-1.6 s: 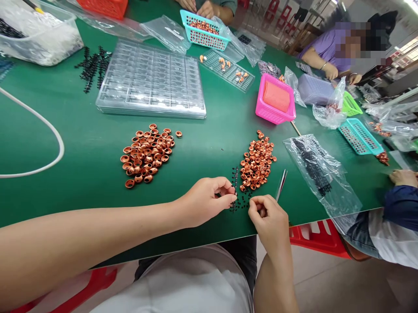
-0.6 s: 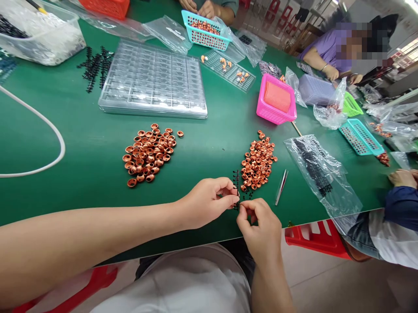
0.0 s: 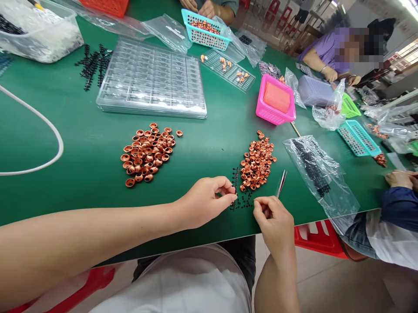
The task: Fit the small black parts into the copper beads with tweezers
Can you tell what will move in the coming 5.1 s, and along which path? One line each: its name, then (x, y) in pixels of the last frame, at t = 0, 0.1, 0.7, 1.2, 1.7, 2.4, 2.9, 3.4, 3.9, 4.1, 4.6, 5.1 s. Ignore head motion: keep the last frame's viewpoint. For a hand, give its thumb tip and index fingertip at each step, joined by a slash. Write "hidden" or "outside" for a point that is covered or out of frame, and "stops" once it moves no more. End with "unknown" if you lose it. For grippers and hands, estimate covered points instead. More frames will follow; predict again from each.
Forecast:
black plastic sprue strip: (234, 186) (235, 186) (236, 186) (236, 187) (233, 184) (238, 198) (240, 208) (240, 199) (237, 214) (238, 213) (235, 214) (228, 225)
left hand: (237, 197)/(233, 199) (237, 198)/(233, 199) (239, 199)/(235, 200) (239, 199)/(235, 200) (236, 195)/(231, 196) (233, 205)/(234, 206) (231, 209)/(239, 212) (244, 195)/(237, 187) (246, 212)/(240, 205) (245, 218)/(241, 212) (240, 214)/(237, 214) (234, 210)/(231, 211)
right hand: (258, 203)/(255, 206) (256, 203)/(252, 206) (250, 211)/(246, 212) (246, 211)/(243, 216) (246, 206)/(243, 207) (260, 200)/(259, 201) (269, 212)/(260, 201) (245, 217)/(246, 214) (254, 209)/(249, 207) (250, 204)/(246, 208) (247, 206)/(244, 210) (243, 204)/(241, 207)

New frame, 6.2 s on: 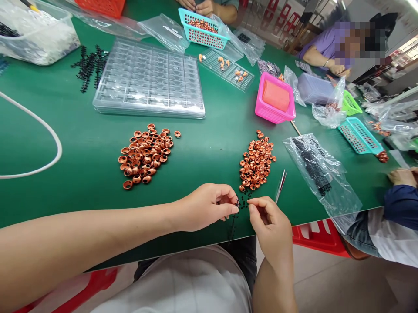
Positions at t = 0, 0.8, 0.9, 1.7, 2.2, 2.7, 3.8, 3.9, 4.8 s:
left hand: (240, 210)/(235, 209) (237, 209)/(234, 212) (235, 208)/(232, 211) (238, 201)/(232, 208) (237, 203)/(232, 208) (239, 203)/(233, 206) (237, 206)/(232, 208) (236, 206)/(231, 207) (237, 202)/(231, 204)
right hand: (252, 206)/(248, 205) (242, 208)/(240, 210) (241, 208)/(239, 209) (239, 204)/(237, 207) (249, 203)/(247, 205) (246, 212)/(244, 217) (241, 210)/(238, 215) (241, 209)/(237, 213) (248, 208)/(245, 212)

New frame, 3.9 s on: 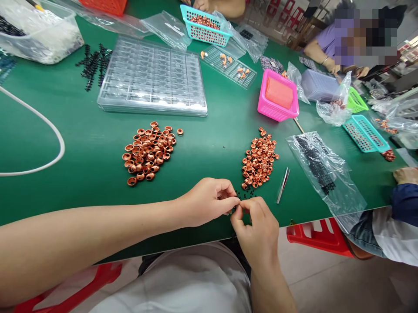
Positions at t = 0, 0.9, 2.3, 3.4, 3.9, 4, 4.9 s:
black plastic sprue strip: (233, 215) (235, 219) (235, 208) (238, 212) (234, 206) (233, 205) (232, 212)
left hand: (239, 203)/(234, 204) (240, 199)/(234, 202) (238, 193)/(234, 198) (241, 198)/(238, 202) (239, 195)/(233, 200) (238, 195)/(232, 199) (236, 193)/(231, 195)

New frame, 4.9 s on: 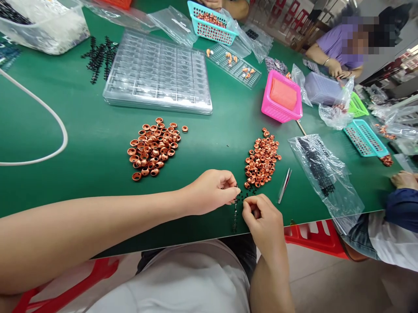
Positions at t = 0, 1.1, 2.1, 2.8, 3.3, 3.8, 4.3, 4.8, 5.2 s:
black plastic sprue strip: (236, 210) (241, 208) (252, 199) (247, 192) (243, 189) (241, 183) (245, 191) (244, 189) (241, 178)
left hand: (240, 191)/(234, 193) (247, 189)/(240, 191) (252, 185)/(250, 191) (245, 204)/(242, 207) (239, 203)/(236, 205) (238, 194)/(235, 195) (245, 198)/(242, 201) (244, 201)/(239, 202) (242, 196)/(236, 198)
right hand: (248, 204)/(245, 208) (247, 216)/(245, 221) (255, 207)/(254, 213) (250, 204)/(249, 207) (251, 200)/(249, 202) (245, 204)/(243, 208) (249, 205)/(246, 207) stops

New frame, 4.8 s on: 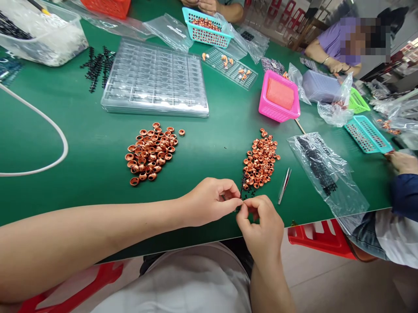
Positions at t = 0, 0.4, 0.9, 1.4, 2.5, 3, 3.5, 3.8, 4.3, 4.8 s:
black plastic sprue strip: (242, 190) (238, 180) (239, 179) (242, 187) (239, 181) (240, 181) (239, 182) (238, 177) (238, 176) (240, 180)
left hand: (241, 203)/(237, 204) (239, 197)/(234, 199) (241, 195)/(236, 198) (241, 199)/(237, 203) (239, 195)/(236, 199) (240, 196)/(237, 199) (238, 195)/(234, 199) (238, 193)/(233, 196) (240, 193)/(235, 195) (241, 196)/(237, 198)

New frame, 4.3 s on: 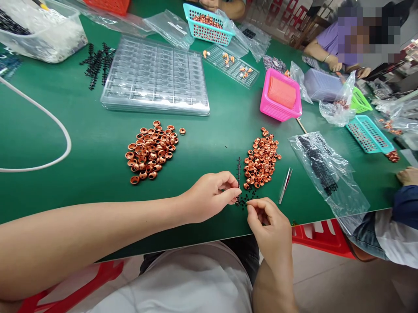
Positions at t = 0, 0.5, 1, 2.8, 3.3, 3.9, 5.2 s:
metal tweezers: (285, 185) (285, 185) (285, 185) (285, 185) (285, 185) (283, 192) (277, 195)
left hand: (241, 192)/(236, 194) (242, 196)/(238, 198) (239, 190)/(233, 192) (78, 45)/(67, 36) (171, 125)/(174, 114) (224, 174)/(231, 172) (224, 184)/(231, 178)
right hand: (251, 207)/(247, 208) (247, 210)/(243, 213) (242, 202)/(239, 204) (244, 208)/(238, 202) (277, 201)/(270, 192) (294, 184)/(291, 191) (262, 196)/(256, 189)

